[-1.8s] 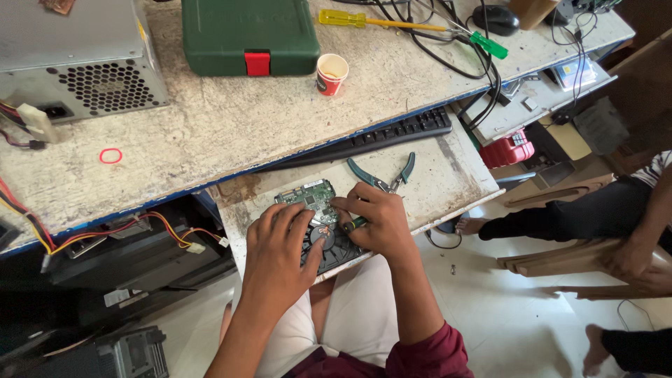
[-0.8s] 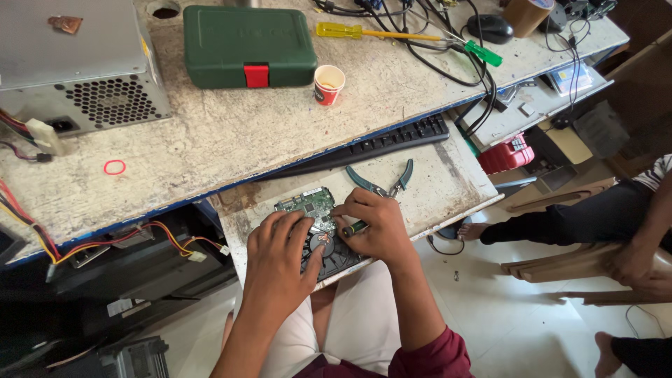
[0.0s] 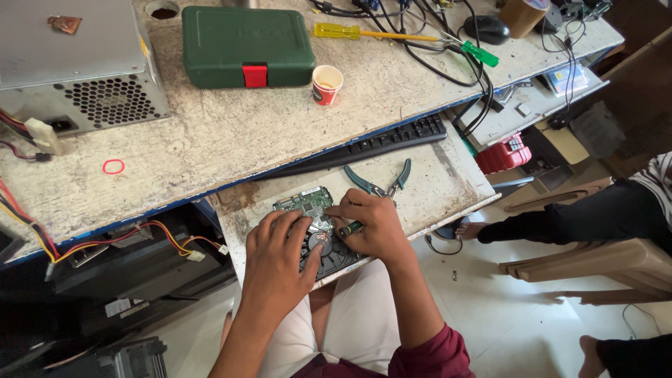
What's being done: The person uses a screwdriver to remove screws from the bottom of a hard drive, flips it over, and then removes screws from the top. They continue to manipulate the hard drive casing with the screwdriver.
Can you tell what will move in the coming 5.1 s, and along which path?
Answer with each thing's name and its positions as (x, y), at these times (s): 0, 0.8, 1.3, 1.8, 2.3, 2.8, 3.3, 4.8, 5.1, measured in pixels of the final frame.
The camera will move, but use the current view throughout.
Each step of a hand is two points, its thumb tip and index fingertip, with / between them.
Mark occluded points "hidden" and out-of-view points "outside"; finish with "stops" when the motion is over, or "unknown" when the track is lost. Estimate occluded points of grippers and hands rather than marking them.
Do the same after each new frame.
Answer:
small black and green screwdriver: (350, 228) (366, 160) (371, 169) (359, 178) (354, 180) (355, 179) (345, 177) (333, 181) (336, 183)
left hand: (319, 249)/(307, 220) (321, 252)/(307, 220) (337, 273)/(324, 228) (335, 274)/(323, 230) (338, 274)/(325, 229) (337, 275)/(325, 229) (337, 275)/(325, 228) (316, 243)/(287, 199) (305, 238)/(284, 198)
right hand: (338, 222)/(327, 212) (359, 172)/(364, 138) (385, 151)/(414, 119) (367, 164)/(372, 138) (360, 164)/(365, 142) (359, 168)/(367, 139) (336, 181)/(344, 145) (324, 181)/(327, 149) (328, 182)/(331, 153)

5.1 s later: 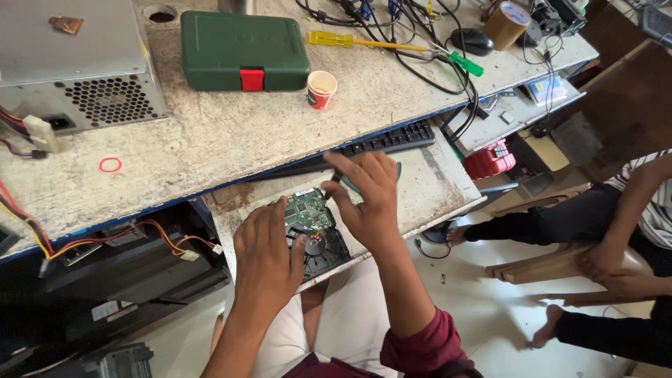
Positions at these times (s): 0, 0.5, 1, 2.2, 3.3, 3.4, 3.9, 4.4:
hard drive: (310, 234) (313, 235) (311, 236) (329, 220) (306, 237) stops
small black and green screwdriver: (333, 184) (335, 185) (394, 210) (381, 224) (356, 219) (368, 190) (348, 163) (339, 165)
left hand: (302, 238)/(282, 199) (292, 237)/(279, 199) (285, 234)/(272, 198) (287, 262)/(272, 205) (284, 240)/(272, 201) (283, 240)/(270, 202) (287, 239)/(271, 205) (290, 237)/(273, 203)
right hand: (325, 183)/(328, 155) (334, 184)/(332, 159) (379, 206)/(374, 179) (358, 220)/(360, 231) (348, 225)/(349, 202) (363, 198)/(362, 177) (361, 149)/(369, 127) (350, 148)/(355, 124)

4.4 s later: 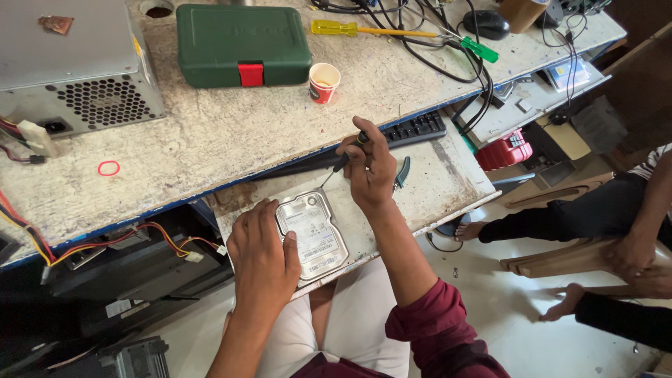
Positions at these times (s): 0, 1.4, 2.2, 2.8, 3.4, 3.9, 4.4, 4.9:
small black and green screwdriver: (342, 162) (332, 157) (330, 153) (332, 153) (330, 154) (328, 155) (330, 149) (333, 156)
left hand: (293, 237)/(275, 202) (295, 239)/(276, 205) (318, 178)/(324, 178) (320, 180)/(325, 172) (322, 183)/(322, 174) (319, 180)/(321, 172) (298, 191)/(318, 173) (305, 196)/(322, 169)
right hand: (353, 143)/(358, 118) (318, 140)/(320, 115) (332, 138)/(326, 117) (327, 140)/(328, 115) (331, 138)/(331, 119) (328, 141)/(326, 118) (338, 135)/(331, 115) (329, 145)/(331, 118)

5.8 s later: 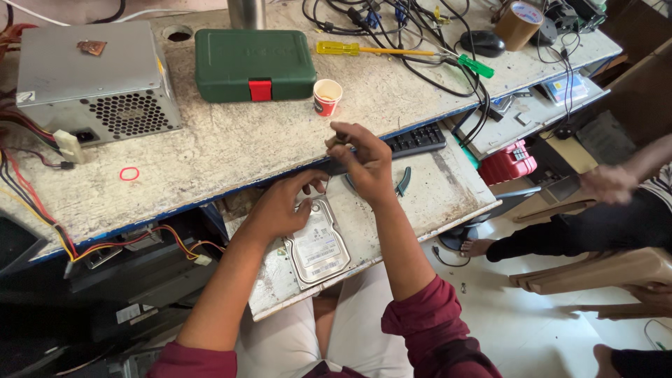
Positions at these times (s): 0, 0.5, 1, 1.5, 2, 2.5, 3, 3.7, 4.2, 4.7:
small black and green screwdriver: (334, 162) (335, 162) (336, 171) (355, 155) (355, 156) (338, 168) (328, 173) (327, 174) (320, 181) (315, 184)
left hand: (308, 205)/(325, 179) (309, 205)/(325, 179) (312, 206)/(326, 180) (313, 208)/(335, 185) (315, 210)/(315, 201) (304, 192)/(298, 190) (305, 248)/(299, 193) (327, 273)/(306, 192) (303, 202)/(310, 198) (307, 211)/(313, 205)
right hand: (333, 151)/(333, 127) (332, 153)/(331, 129) (336, 145)/(326, 136) (366, 127)/(363, 112) (363, 126)/(362, 114) (347, 140)/(346, 123) (336, 147)/(335, 130) (334, 150)/(334, 135) (322, 158)/(323, 141) (312, 166)/(315, 146)

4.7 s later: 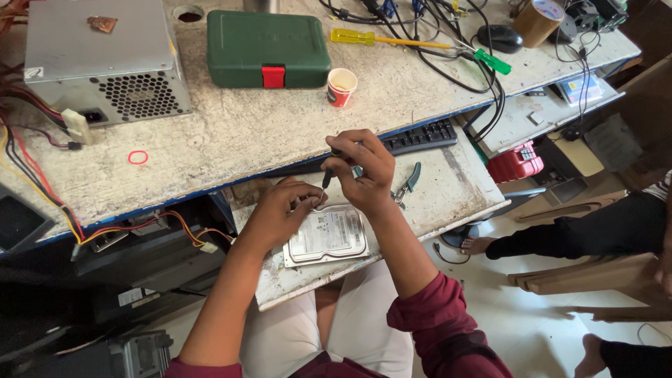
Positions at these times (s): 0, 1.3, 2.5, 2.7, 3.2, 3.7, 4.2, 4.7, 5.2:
left hand: (316, 203)/(322, 197) (317, 202)/(322, 194) (321, 201)/(320, 190) (321, 200)/(324, 193) (303, 208)/(319, 198) (309, 214)/(320, 193) (312, 214)/(321, 191) (313, 213)/(322, 191) (318, 209)/(320, 194)
right hand: (324, 157)/(330, 137) (336, 164)/(331, 145) (322, 167)/(324, 144) (326, 168)/(321, 145) (326, 166)/(325, 141) (337, 173)/(329, 157) (336, 167)/(333, 154) (336, 166)/(327, 148) (322, 169)/(322, 143)

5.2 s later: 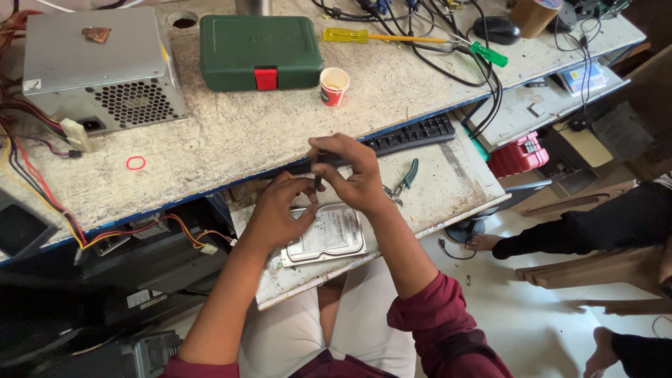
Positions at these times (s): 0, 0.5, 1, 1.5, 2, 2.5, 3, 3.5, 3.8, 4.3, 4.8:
small black and green screwdriver: (318, 177) (362, 153) (346, 167) (322, 176) (320, 169) (319, 171) (325, 165) (352, 151) (355, 161) (357, 168) (358, 168)
left hand: (315, 207)/(317, 193) (313, 201)/(319, 185) (312, 202)/(319, 186) (308, 212)/(318, 175) (308, 212)/(318, 176) (311, 211)/(317, 184) (311, 208)/(319, 186) (315, 202)/(321, 181) (308, 206)/(319, 187) stops
right hand: (316, 167)/(315, 141) (370, 132)/(376, 111) (350, 146)/(352, 125) (323, 164)/(324, 138) (312, 175)/(315, 141) (323, 167)/(317, 137) (333, 153)/(328, 125) (356, 135)/(357, 111) (358, 143)/(355, 119) (362, 152)/(354, 133) (363, 153)/(355, 134)

